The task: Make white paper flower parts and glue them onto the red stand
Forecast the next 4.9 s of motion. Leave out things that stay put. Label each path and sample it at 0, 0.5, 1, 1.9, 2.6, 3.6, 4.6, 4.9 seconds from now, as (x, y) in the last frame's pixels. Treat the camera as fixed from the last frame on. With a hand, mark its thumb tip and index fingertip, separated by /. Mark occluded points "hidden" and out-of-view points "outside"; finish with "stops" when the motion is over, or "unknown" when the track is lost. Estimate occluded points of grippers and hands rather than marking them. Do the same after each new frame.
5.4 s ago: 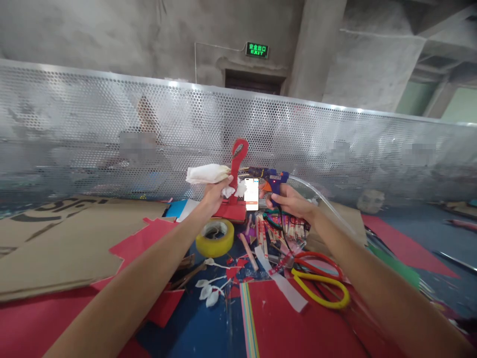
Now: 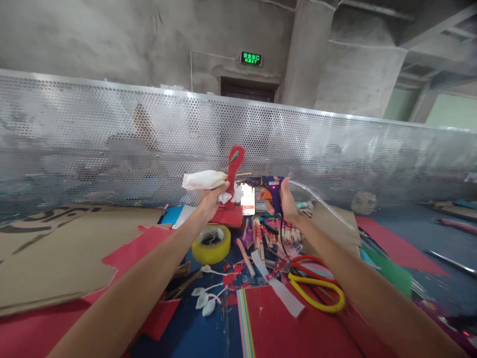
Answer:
blue hot glue gun: (271, 184) (266, 187) (268, 187) (266, 186) (266, 182) (266, 185) (271, 215) (275, 221)
right hand: (286, 177)/(260, 198) (278, 178)/(269, 177) (283, 175)/(264, 173) (263, 185)/(269, 203) (266, 180)/(267, 198) (264, 182)/(266, 200) (275, 228)/(281, 225) (282, 236)/(288, 235)

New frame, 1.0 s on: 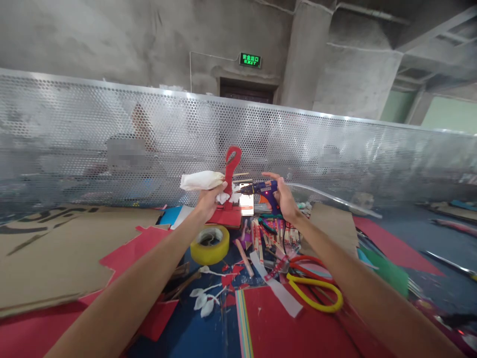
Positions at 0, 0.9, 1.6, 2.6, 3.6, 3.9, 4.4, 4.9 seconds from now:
blue hot glue gun: (266, 188) (264, 187) (265, 183) (265, 185) (269, 216) (274, 221) stops
left hand: (228, 184)/(223, 183) (228, 185)/(224, 179) (229, 185)/(224, 182) (231, 185)/(226, 182) (226, 182)/(222, 177) (225, 182)/(224, 180) (216, 194)/(218, 191) (205, 200)/(204, 204)
right hand: (282, 176)/(263, 174) (261, 186)/(267, 204) (265, 181)/(265, 198) (262, 182)/(264, 200) (274, 228)/(279, 226) (280, 237)/(286, 236) (279, 244)/(284, 242) (275, 237)/(283, 233)

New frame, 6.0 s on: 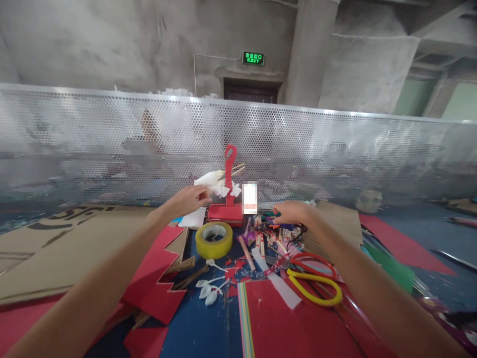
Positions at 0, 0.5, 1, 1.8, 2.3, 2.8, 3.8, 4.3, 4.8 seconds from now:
white tissue sheet: (193, 218) (195, 218) (194, 215) (188, 203) (171, 199) (185, 205) (225, 222) (194, 237) (157, 254)
narrow white tissue strip: (275, 278) (275, 278) (275, 278) (275, 278) (275, 278) (275, 278) (275, 278) (275, 278) (266, 268)
left hand: (212, 202)/(205, 203) (197, 220)/(198, 215) (191, 220)/(191, 212) (178, 192)/(175, 194) (172, 187)/(170, 185) unknown
right hand: (276, 225)/(278, 218) (285, 233)/(279, 224) (277, 222)/(277, 216) (263, 243)/(257, 248) (261, 245)/(255, 245) (259, 245)/(254, 243) (240, 215)/(235, 210) (261, 259)/(249, 253) (254, 242)/(252, 242)

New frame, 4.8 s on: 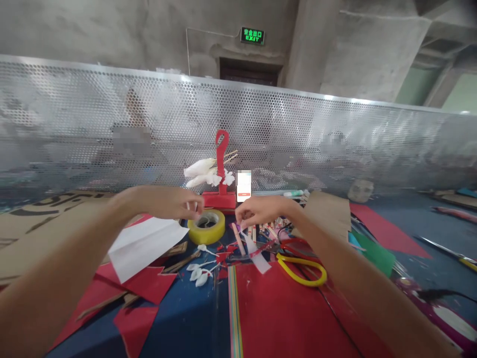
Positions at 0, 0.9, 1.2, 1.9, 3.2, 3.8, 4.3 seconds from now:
narrow white tissue strip: (254, 253) (251, 222) (235, 223) (227, 224) (224, 226) (229, 230) (235, 225)
left hand: (205, 221)/(207, 219) (248, 224)/(243, 231) (237, 222)/(229, 228) (229, 227)/(225, 230) (236, 226)/(233, 229) (241, 221)/(240, 223) (244, 217)/(241, 215)
right hand: (244, 228)/(243, 228) (260, 223)/(259, 218) (237, 222)/(243, 210) (236, 223)/(238, 216) (236, 222)/(235, 219) (241, 214)/(239, 210) (243, 204)/(243, 202)

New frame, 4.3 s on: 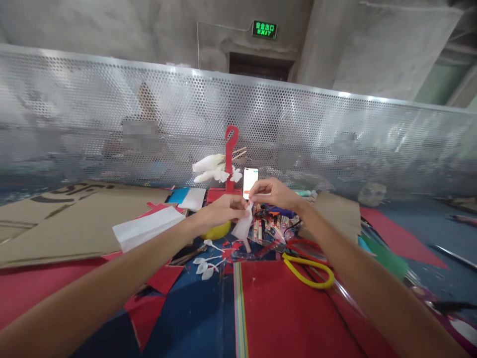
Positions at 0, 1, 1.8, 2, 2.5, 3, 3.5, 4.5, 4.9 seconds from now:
narrow white tissue strip: (243, 222) (246, 204) (243, 209) (243, 209) (239, 207) (235, 207) (233, 204) (234, 204) (238, 203)
left hand: (252, 214)/(248, 212) (250, 207)/(245, 203) (247, 210)/(249, 207) (247, 210)/(246, 208) (241, 199)/(237, 198) (238, 194)/(235, 194) (237, 193)/(234, 192) (238, 193)/(237, 194) (240, 198)/(240, 195)
right hand: (251, 202)/(250, 199) (250, 196)/(250, 196) (245, 203)/(245, 200) (245, 207)/(243, 202) (243, 204)/(237, 194) (239, 205)/(239, 200) (239, 209)/(236, 204) (237, 218)/(229, 211) (236, 204)/(237, 204)

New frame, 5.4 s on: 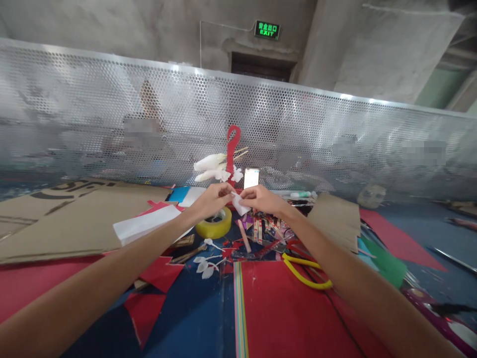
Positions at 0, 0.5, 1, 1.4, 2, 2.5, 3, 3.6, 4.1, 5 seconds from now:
left hand: (236, 196)/(236, 197) (233, 205)/(236, 205) (233, 210)/(231, 215) (232, 210)/(232, 212) (235, 209)/(229, 210) (234, 204)/(229, 207) (234, 204)/(230, 206) (235, 200)/(229, 203) (233, 203)/(230, 204) (235, 200)/(230, 203)
right hand: (239, 204)/(238, 205) (240, 211)/(240, 213) (236, 216)/(237, 209) (230, 212)/(232, 209) (233, 212)/(231, 207) (233, 203)/(231, 202) (234, 203)/(232, 205) (234, 199)/(234, 200) stops

